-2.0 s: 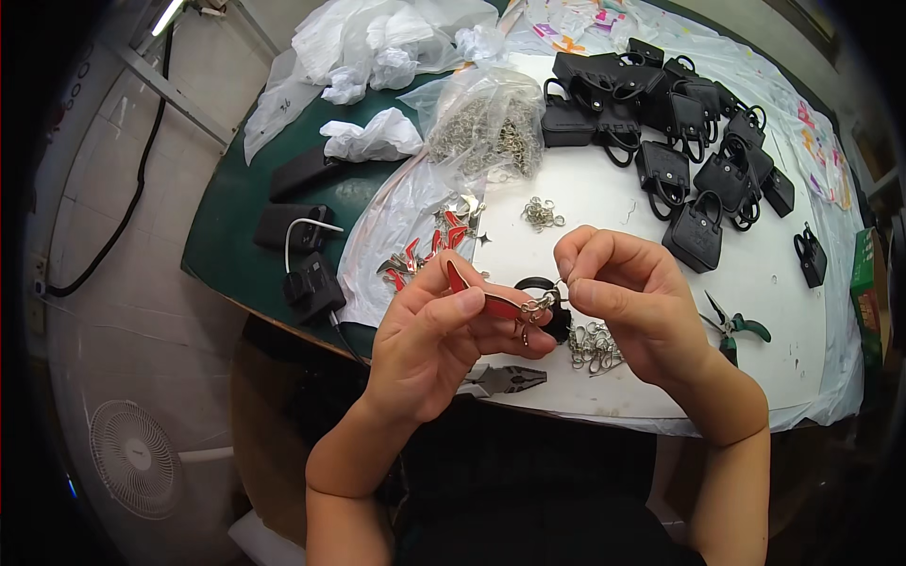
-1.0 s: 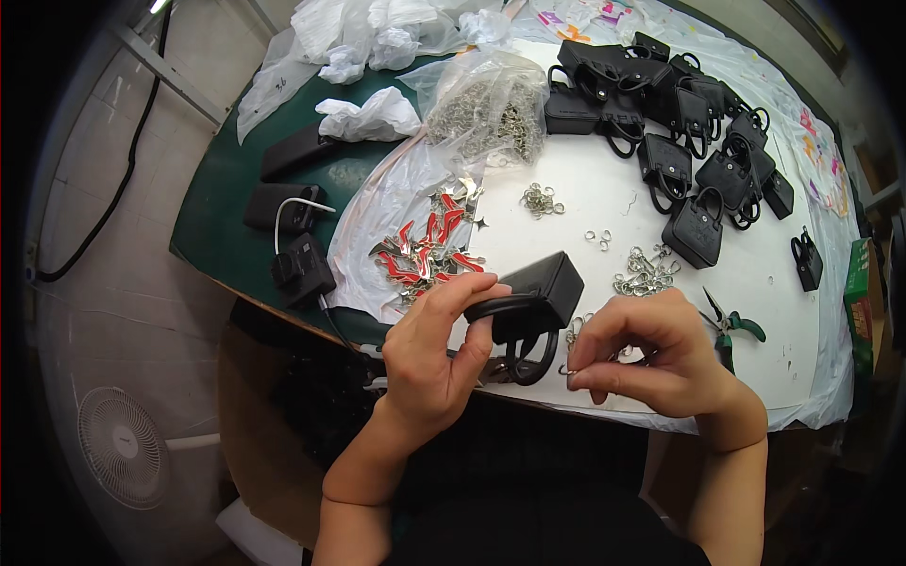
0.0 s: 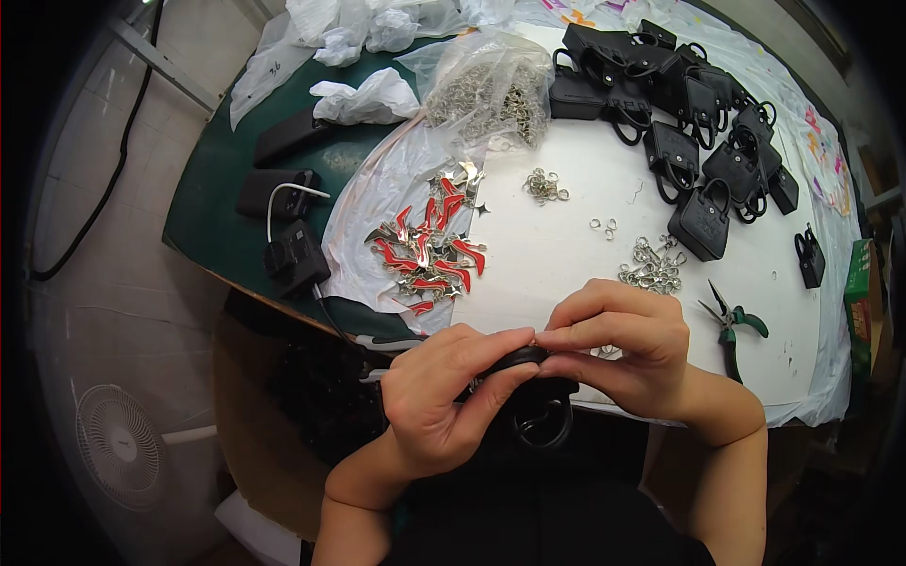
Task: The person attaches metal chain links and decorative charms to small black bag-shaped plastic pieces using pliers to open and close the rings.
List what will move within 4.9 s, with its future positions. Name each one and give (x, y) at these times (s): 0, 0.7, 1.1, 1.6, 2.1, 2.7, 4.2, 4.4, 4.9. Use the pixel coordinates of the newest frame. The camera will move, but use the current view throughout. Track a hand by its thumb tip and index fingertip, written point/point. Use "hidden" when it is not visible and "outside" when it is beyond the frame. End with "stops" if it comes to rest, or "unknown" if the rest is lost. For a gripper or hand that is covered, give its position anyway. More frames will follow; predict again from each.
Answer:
black mini handbag: (538, 388) (509, 323) (511, 321) (504, 309) (559, 321) (555, 346) (538, 314) (540, 335) (530, 337)
red high-heel charm with chain: hidden hidden hidden hidden hidden hidden (582, 337) (585, 358) (574, 373)
grey-handled combination pliers: (385, 359) (385, 359) (385, 359) (385, 359) (449, 359) (454, 384) (441, 350) (439, 362) (424, 372)
green-handled needle-nose pliers: (731, 320) (731, 320) (731, 320) (731, 320) (731, 320) (731, 320) (698, 360) (661, 381) (657, 392)
left hand: (528, 369)/(526, 327) (525, 363)/(519, 338) (524, 349)/(520, 331) (532, 354)/(525, 336) (452, 387)/(435, 364) (454, 420)/(414, 384) (451, 365)/(432, 328) (443, 374)/(426, 340) (430, 381)/(414, 352)
right hand: (543, 368)/(539, 340) (546, 362)/(546, 344) (540, 349)/(557, 338) (552, 341)/(559, 329) (600, 362)/(615, 352) (587, 391)/(604, 385) (686, 391)/(709, 338) (657, 406)/(687, 333) (649, 421)/(678, 347)

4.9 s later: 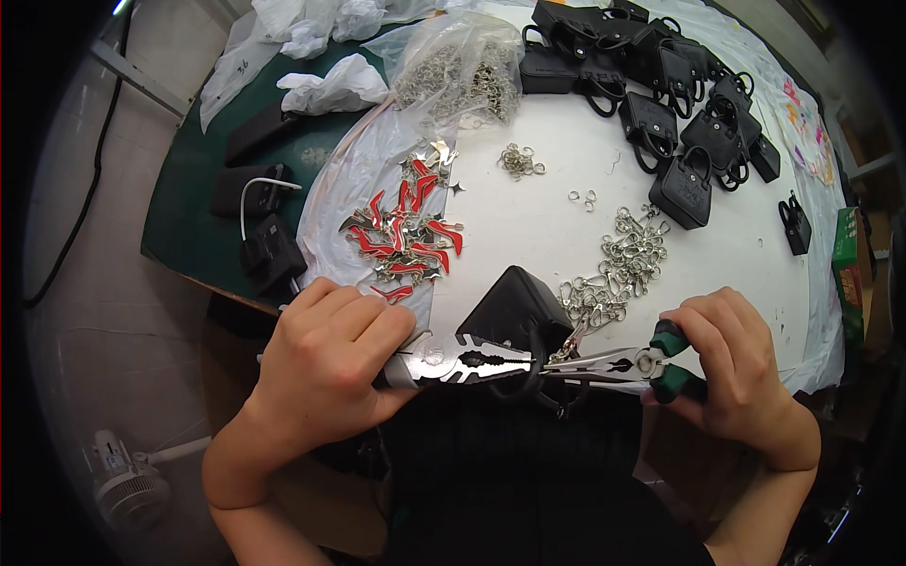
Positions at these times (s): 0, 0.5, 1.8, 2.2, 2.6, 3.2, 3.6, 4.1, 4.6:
black mini handbag: (515, 314) (514, 296) (502, 332) (509, 344) (501, 320) (486, 286) (476, 285) (490, 294) (481, 294)
red high-heel charm with chain: (565, 350) (582, 328) (558, 344) (564, 354) (555, 332) (541, 292) (528, 287) (543, 295) (541, 300)
grey-handled combination pliers: (408, 359) (408, 361) (396, 377) (398, 381) (389, 359) (388, 341) (382, 341) (401, 346) (404, 349)
green-handled needle-nose pliers: (653, 364) (654, 370) (645, 362) (647, 363) (644, 340) (624, 378) (614, 381) (604, 386) (603, 387)
left hand: (415, 368)/(395, 339) (391, 348)/(391, 303) (384, 386)/(373, 350) (405, 399)/(380, 357) (373, 362)/(368, 326) (367, 338)/(359, 300) (368, 342)/(353, 306) (381, 350)/(370, 311) (377, 345)/(368, 315)
right hand: (647, 395)/(671, 316) (646, 420)/(666, 342) (653, 392)/(671, 302) (653, 393)/(671, 300) (654, 400)/(654, 298) (652, 416)/(612, 382) (638, 426)/(601, 397) (625, 429)/(593, 406) (626, 398)/(596, 408)

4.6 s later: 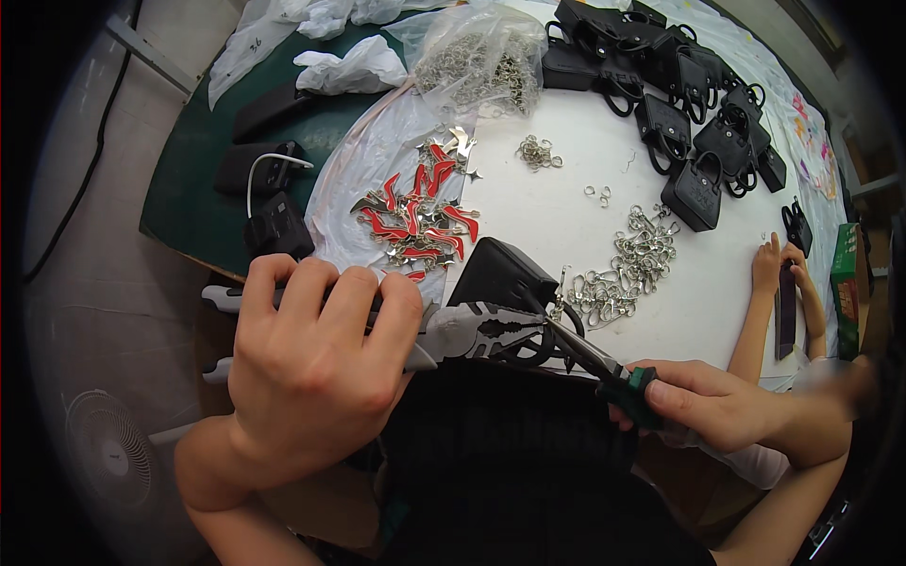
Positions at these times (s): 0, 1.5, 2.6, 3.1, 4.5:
black mini handbag: (503, 280) (503, 286) (506, 317) (504, 292) (564, 349)
red high-heel charm with chain: (562, 289) (564, 296) (571, 340) (569, 319) (595, 316)
grey-handled combination pliers: (422, 334) (416, 346) (402, 373) (403, 350) (441, 322)
green-handled needle-nose pliers: (617, 379) (611, 388) (643, 372) (634, 361) (716, 290)
left hand: (393, 329)/(386, 296) (403, 354)/(385, 304) (378, 382)/(384, 337) (398, 353)/(393, 319) (477, 345)/(453, 306)
right hand: (640, 391)/(606, 401) (634, 410)/(594, 414) (630, 420)/(661, 334) (617, 412)/(643, 334) (574, 327)/(569, 307)

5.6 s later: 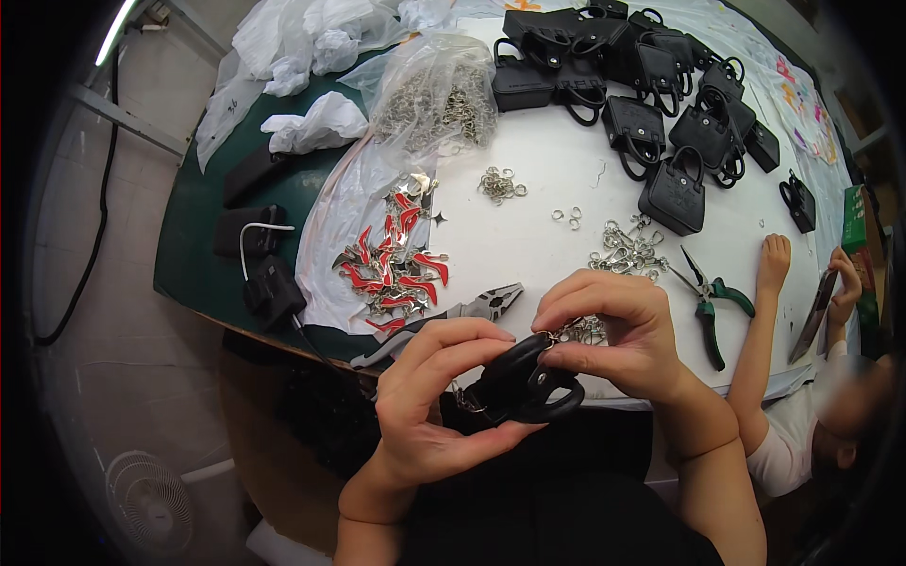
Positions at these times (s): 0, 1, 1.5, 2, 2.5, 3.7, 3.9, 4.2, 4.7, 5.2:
black mini handbag: (517, 385) (493, 365) (465, 374) (472, 385) (396, 431) hidden hidden hidden hidden hidden
red high-heel charm with chain: (569, 330) (551, 333) (564, 331) (522, 352) (456, 405) hidden hidden hidden hidden hidden
small metal jump ring: hidden hidden hidden hidden hidden (570, 216) (610, 239) (608, 257) (604, 257) (592, 276)
silver swivel clasp with chain: hidden hidden hidden hidden hidden hidden hidden (589, 274) (580, 240) (592, 257)
left hand: (531, 417)/(507, 341) (496, 398)/(437, 315) (481, 392)/(413, 330) (483, 416)/(433, 352) (391, 464)/(358, 407) (548, 316)/(548, 292) (583, 304)/(587, 283) (580, 307)/(590, 293) (574, 251)/(572, 240) (587, 266)/(586, 250)
right hand: (541, 362)/(536, 322) (531, 355)/(519, 324) (539, 352)/(514, 315) (539, 346)/(509, 312) (593, 269)/(558, 260) (578, 228)/(583, 227) (611, 248)/(609, 243) (619, 255)/(613, 250) (616, 270)/(610, 259) (603, 280)/(595, 274)

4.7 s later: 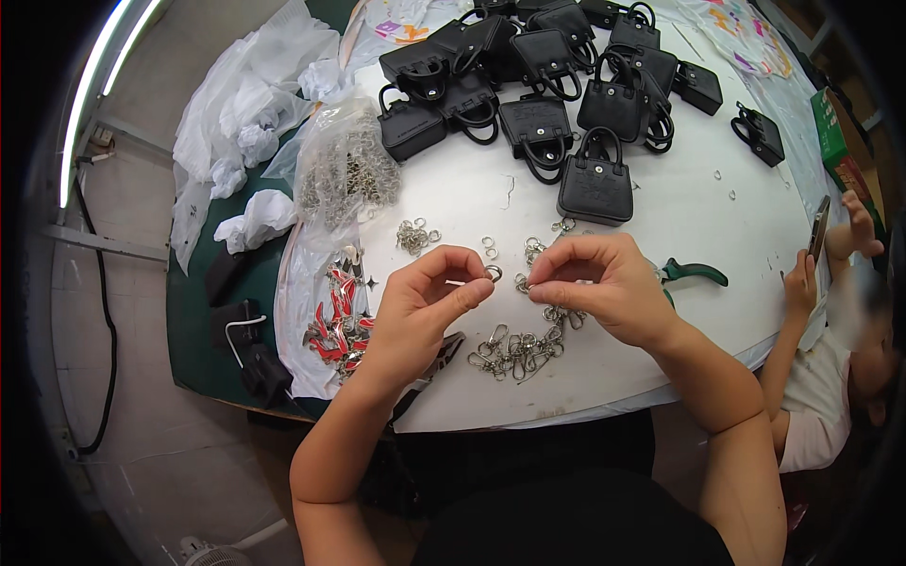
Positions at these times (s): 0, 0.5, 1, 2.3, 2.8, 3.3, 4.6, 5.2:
black mini handbag: (596, 188) (596, 188) (588, 186) (477, 308) (494, 340) (491, 384) (503, 374) (478, 396)
grey-handled combination pliers: (432, 365) (432, 365) (432, 365) (432, 365) (405, 375) (380, 413) (390, 410) (369, 422)
green-handled needle-nose pliers: (668, 275) (668, 275) (668, 275) (668, 275) (668, 275) (668, 275) (668, 275) (568, 402)
small metal jump ring: (521, 283) (509, 307) (619, 195) (527, 306) (534, 345) (518, 380) (483, 380) (462, 403)
silver swivel clasp with chain: (491, 273) (502, 290) (604, 200) hidden hidden hidden (524, 372) (496, 400)
left hand: (486, 286)/(485, 275) (494, 302)/(492, 286) (593, 210)/(556, 160) (521, 351)/(496, 318) (414, 404)/(386, 399) (402, 442)/(372, 425) (396, 421)/(367, 400) (381, 430)/(352, 398)
right hand: (535, 293)/(529, 282) (518, 310)/(515, 303) (623, 202)/(629, 191) (537, 315)/(541, 305) (533, 339)/(542, 335) (517, 385)/(524, 374) (669, 324)/(686, 256) (599, 412)/(595, 350)

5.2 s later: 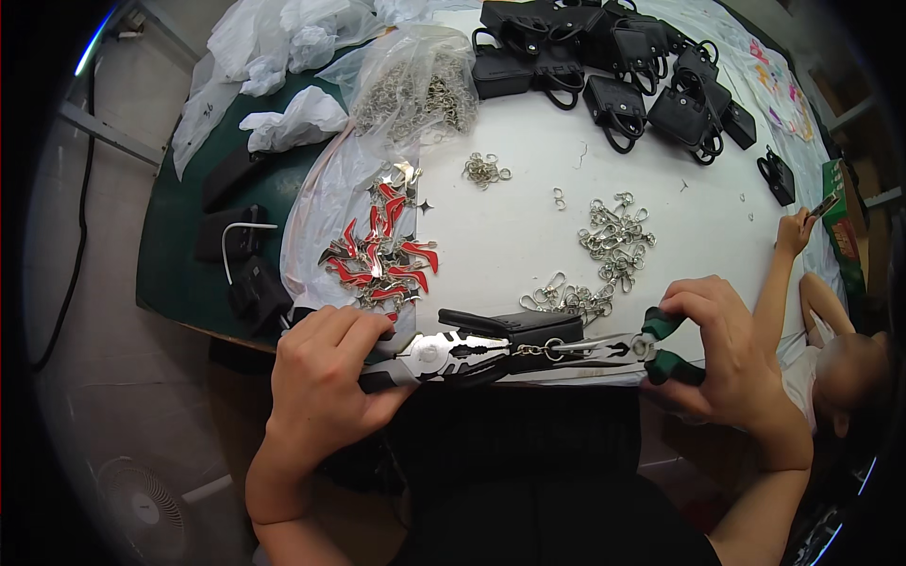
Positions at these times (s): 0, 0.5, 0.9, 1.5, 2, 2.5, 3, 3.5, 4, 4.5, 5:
black mini handbag: (531, 344) (519, 361) (523, 366) (531, 342) (527, 360) (544, 349) (546, 354) (545, 359) (542, 366) (541, 371) (540, 373)
grey-handled combination pliers: (403, 361) (389, 377) (394, 375) (424, 346) (393, 358) (420, 342) (404, 374) (421, 385) (415, 391) stops
green-handled needle-nose pliers: (646, 347) (620, 368) (626, 362) (652, 333) (647, 352) (651, 350) (647, 358) (650, 361) (648, 369) stops
small metal jump ring: (512, 350) (511, 371) (517, 368) (557, 336) (548, 360) (553, 355) (545, 358) (549, 363) (544, 373) stops
left hand: (406, 375)/(384, 331) (388, 372)/(362, 336) (393, 364)/(366, 325) (450, 365)/(419, 324) (531, 407)/(509, 293) (421, 365)/(401, 353) (383, 404)/(357, 385) (396, 414)/(366, 393) (389, 415)/(363, 402) (382, 428)/(348, 405) (391, 420)/(359, 403)
right hand: (650, 371)/(671, 301) (629, 404)/(641, 327) (632, 401)/(643, 324) (655, 370)/(668, 301) (639, 394)/(654, 320) (648, 385)/(668, 312) (645, 387)/(666, 321) (654, 387)/(675, 318) (664, 392)/(678, 323) (667, 397)/(674, 331) (660, 397)/(665, 331)

